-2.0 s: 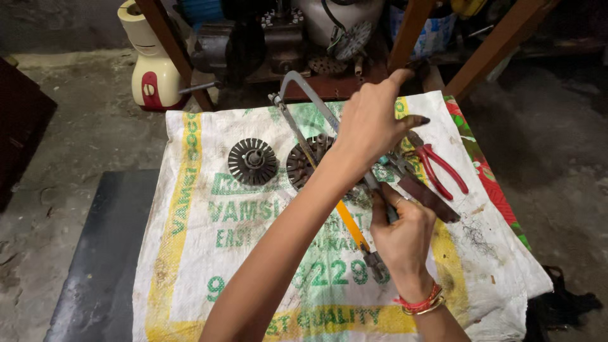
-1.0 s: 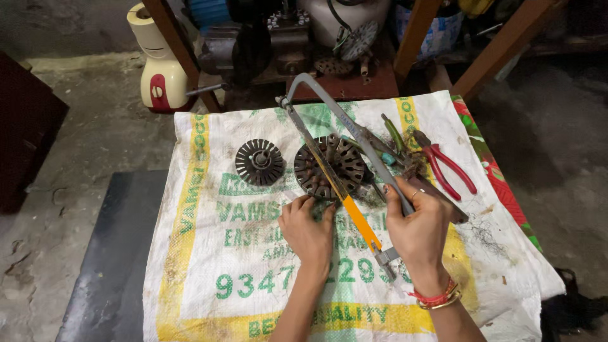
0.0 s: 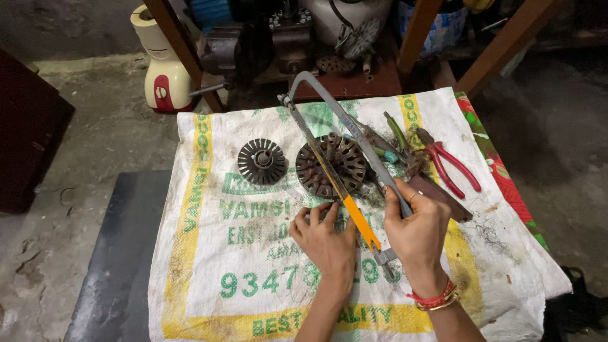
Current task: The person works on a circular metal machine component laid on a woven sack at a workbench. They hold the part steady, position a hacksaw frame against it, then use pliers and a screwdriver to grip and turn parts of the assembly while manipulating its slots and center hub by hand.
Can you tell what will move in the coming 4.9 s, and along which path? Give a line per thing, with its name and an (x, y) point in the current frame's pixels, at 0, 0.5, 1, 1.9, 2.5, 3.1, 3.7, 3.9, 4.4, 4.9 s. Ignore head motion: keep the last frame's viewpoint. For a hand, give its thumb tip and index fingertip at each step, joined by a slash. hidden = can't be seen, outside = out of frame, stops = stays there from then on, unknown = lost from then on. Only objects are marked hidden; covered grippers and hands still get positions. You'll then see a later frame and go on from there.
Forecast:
hacksaw with grey frame and orange blade: (359, 138) (347, 148) (355, 137) (355, 132) (355, 148) (346, 137) (350, 147) (336, 128) (338, 133) (300, 117)
large round slotted metal stator: (331, 166) (331, 166) (326, 165) (330, 156) (323, 155) (317, 148) (313, 143) (311, 139) (305, 133) (262, 106)
left hand: (347, 216)/(334, 206) (338, 233)/(330, 221) (304, 162)/(296, 164) (298, 157)/(293, 157) (288, 154)/(282, 153) (281, 147)/(279, 150) (275, 145)/(276, 148) (270, 139)/(268, 141) (263, 132)/(264, 136) (210, 107)/(217, 111)
right hand: (389, 190)/(397, 177) (382, 204)/(389, 191) (388, 204)/(392, 185) (387, 214)/(396, 196) (399, 249)/(407, 226) (388, 247)/(400, 224) (400, 266)/(412, 241) (386, 254)/(399, 227) (393, 281)/(411, 257) outside/(426, 333)

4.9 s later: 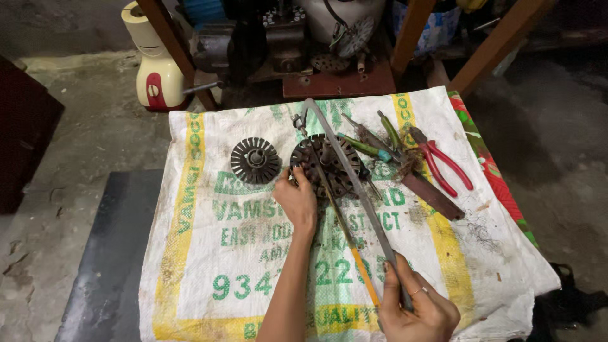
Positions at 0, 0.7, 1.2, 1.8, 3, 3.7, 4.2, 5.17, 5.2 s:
hacksaw with grey frame and orange blade: (356, 184) (347, 173) (388, 160) (383, 133) (378, 147) (386, 152) (390, 160) (350, 141) (350, 142)
large round slotted metal stator: (323, 166) (310, 158) (334, 161) (338, 165) (342, 162) stops
left hand: (295, 167)/(293, 166) (276, 158)/(270, 159) (307, 161)/(304, 165) (321, 167)/(294, 161) (316, 163)/(299, 160) (317, 162)/(301, 160) stops
right hand: (391, 264)/(400, 249) (393, 279)/(404, 256) (446, 233)/(445, 210) (458, 163)/(447, 146) (456, 186)/(432, 157) (461, 191)/(442, 162) (464, 202)/(444, 171) (412, 187)/(391, 156) (414, 189)/(391, 159)

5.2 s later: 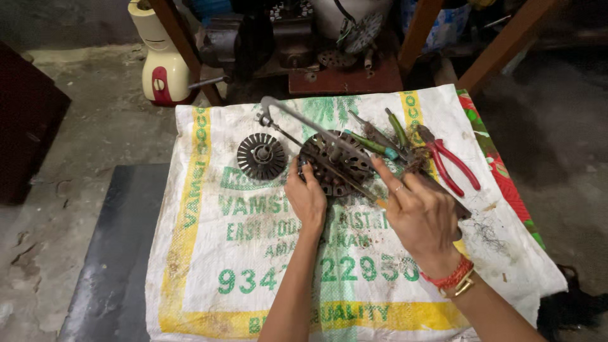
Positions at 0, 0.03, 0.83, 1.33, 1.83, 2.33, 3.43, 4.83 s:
hacksaw with grey frame and orange blade: (337, 142) (337, 142) (330, 140) (353, 160) (336, 139) (347, 161) (347, 144) (358, 157)
right hand: (398, 190)/(377, 159) (400, 192)/(377, 161) (387, 185)/(367, 155) (412, 213)/(394, 178) (394, 193)/(375, 157) (408, 213)/(386, 179) (402, 199)/(386, 159) (418, 213)/(398, 179)

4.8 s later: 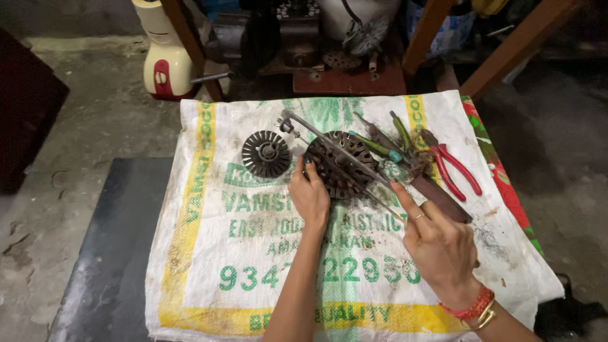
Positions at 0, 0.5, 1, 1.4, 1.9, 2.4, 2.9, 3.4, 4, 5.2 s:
hacksaw with grey frame and orange blade: (355, 161) (321, 130) (351, 154) (335, 136) (331, 141) (364, 163) (326, 133) (366, 162) (322, 128) (324, 122)
right hand: (413, 221)/(395, 185) (373, 177)/(352, 142) (411, 216)/(391, 176) (387, 190)/(370, 155) (386, 199)/(365, 158) (427, 222)/(409, 190) (384, 190)/(362, 151) (430, 225)/(410, 191) (377, 180)/(354, 145) (379, 176)/(361, 138)

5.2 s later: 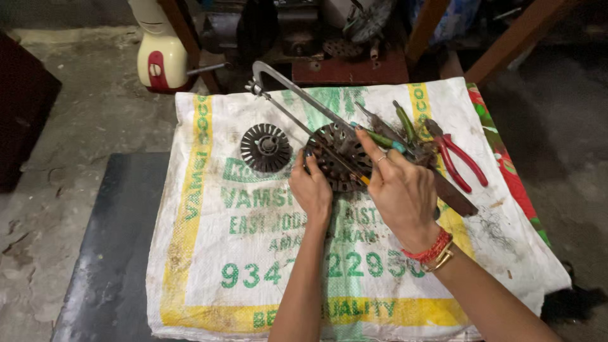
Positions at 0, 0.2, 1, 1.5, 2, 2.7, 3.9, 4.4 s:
hacksaw with grey frame and orange blade: (325, 111) (339, 126) (324, 112) (330, 130) (367, 148) (341, 125) (337, 127) (342, 137)
right hand: (381, 165)/(363, 127) (394, 185)/(376, 144) (377, 163)/(362, 130) (390, 190)/(370, 149) (429, 207)/(413, 173) (398, 188)/(380, 149) (394, 190)/(373, 149) (402, 196)/(381, 160)

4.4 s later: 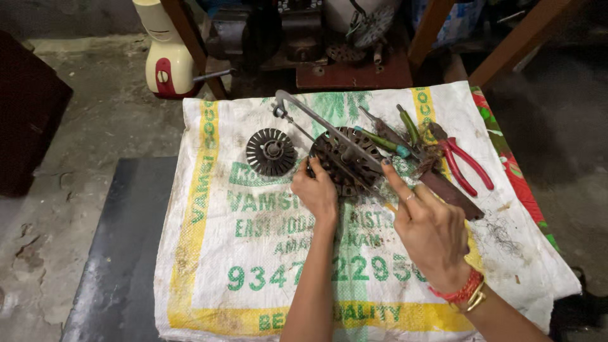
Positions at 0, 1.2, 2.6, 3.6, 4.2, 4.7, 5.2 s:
hacksaw with grey frame and orange blade: (349, 143) (334, 122) (332, 121) (331, 119) (341, 126) (336, 125) (343, 127)
right hand: (410, 202)/(388, 165) (389, 178)/(369, 140) (386, 180)/(368, 139) (385, 175)/(363, 138) (398, 182)/(378, 145) (393, 182)/(371, 142) (401, 185)/(381, 147)

